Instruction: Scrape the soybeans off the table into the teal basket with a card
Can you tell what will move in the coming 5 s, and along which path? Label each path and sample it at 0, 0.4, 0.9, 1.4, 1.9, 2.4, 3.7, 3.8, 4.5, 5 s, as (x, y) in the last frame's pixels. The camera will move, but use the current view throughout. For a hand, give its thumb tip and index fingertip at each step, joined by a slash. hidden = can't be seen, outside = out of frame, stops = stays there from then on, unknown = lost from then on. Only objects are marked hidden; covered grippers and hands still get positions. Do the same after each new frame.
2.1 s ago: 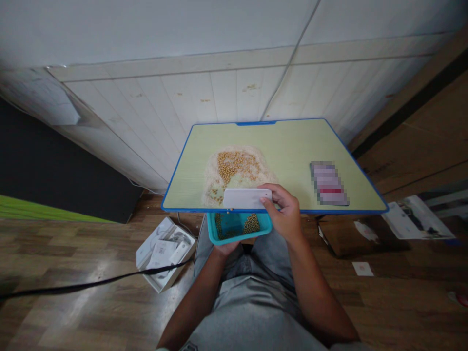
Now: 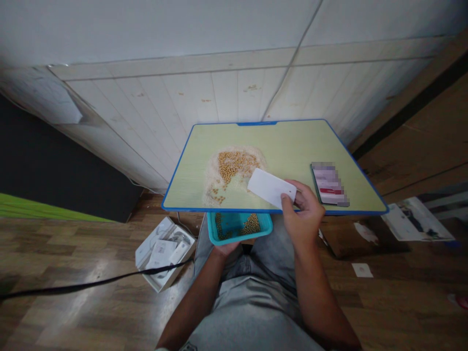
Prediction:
white card: (271, 188) (267, 189) (265, 190) (257, 197) (257, 197) (254, 192) (269, 168) stops
right hand: (280, 194)/(281, 184) (278, 195)/(278, 185) (275, 195)/(275, 186) (268, 197)/(266, 190) (269, 198)/(267, 190) (262, 197)/(265, 186) (275, 176)/(276, 164) stops

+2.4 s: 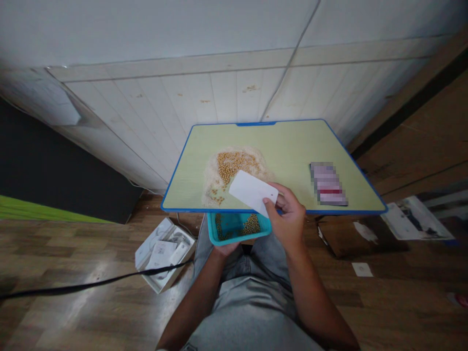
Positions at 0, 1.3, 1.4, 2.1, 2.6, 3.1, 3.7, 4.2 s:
white card: (253, 192) (268, 169) (266, 168) (265, 170) (267, 171) (264, 174) stops
right hand: (261, 198)/(264, 186) (274, 177)/(275, 164) (274, 176)/(273, 164) (273, 177)/(272, 166) (275, 177)/(273, 168) (274, 179)/(271, 170) stops

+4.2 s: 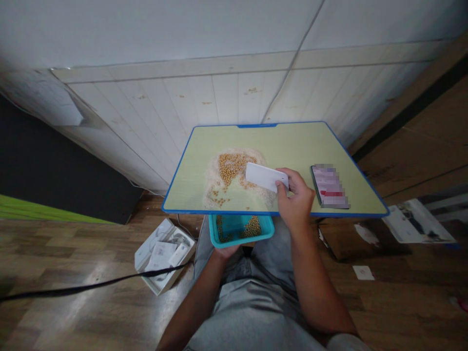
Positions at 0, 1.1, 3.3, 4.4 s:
white card: (267, 177) (258, 183) (240, 186) (231, 187)
right hand: (276, 182)/(273, 173) (269, 185)/(266, 176) (250, 186)/(248, 183) (240, 184)/(239, 183)

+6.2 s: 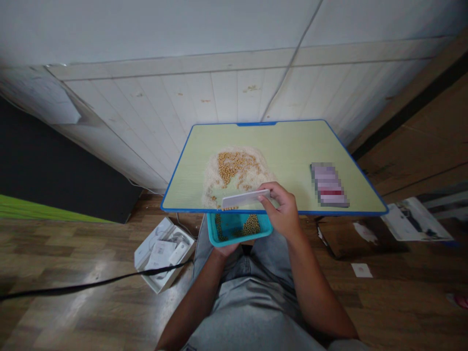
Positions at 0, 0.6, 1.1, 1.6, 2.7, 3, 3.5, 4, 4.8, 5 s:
white card: (245, 198) (249, 199) (236, 200) (232, 188) (237, 194) (239, 195) (241, 199) (245, 198) (230, 188) (228, 187)
right hand: (255, 194)/(254, 194) (259, 195)/(257, 193) (246, 197)/(243, 193) (243, 186)/(240, 185) (246, 192)/(243, 194) (249, 193)/(246, 194) (250, 196)/(248, 197) (255, 194)/(254, 193) (240, 192)/(232, 192) (238, 193)/(227, 191)

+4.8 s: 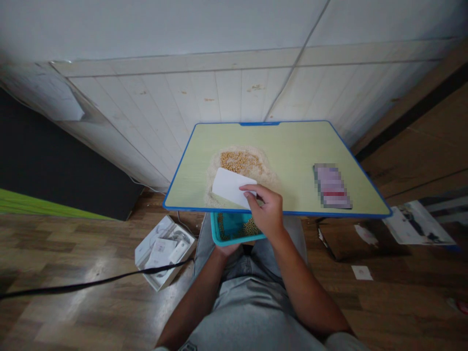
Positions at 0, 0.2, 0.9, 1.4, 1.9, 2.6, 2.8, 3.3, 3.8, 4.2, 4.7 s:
white card: (234, 187) (231, 186) (254, 185) (256, 184) (258, 183) (272, 178) (272, 179) (271, 179) (270, 170) (266, 154) (255, 158)
left hand: (222, 213)/(231, 201) (223, 212)/(231, 203) (222, 213)/(236, 204) (222, 212)/(235, 205) (226, 211)/(240, 207) (224, 213)/(238, 211) (223, 211)/(242, 209) (224, 213)/(239, 209) stops
right hand: (244, 192)/(235, 191) (241, 192)/(231, 190) (262, 193)/(253, 187) (264, 193)/(257, 188) (265, 193)/(261, 187) (275, 188)/(287, 175) (274, 188)/(288, 175) (275, 187)/(285, 176) (278, 177)/(277, 166) (273, 159)/(277, 155) (266, 161)/(265, 157)

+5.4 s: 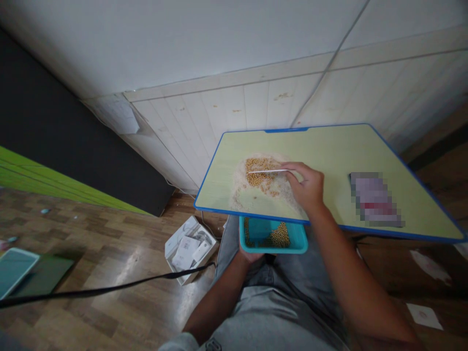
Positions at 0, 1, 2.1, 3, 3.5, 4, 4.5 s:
white card: (268, 172) (286, 165) (282, 172) (278, 178) (279, 177) (276, 181) (276, 182)
right hand: (282, 172)/(276, 171) (296, 171)/(293, 166) (293, 174)/(290, 168) (289, 179)/(287, 173) (289, 178)/(287, 172) (286, 179)/(285, 175) (285, 179)/(285, 175)

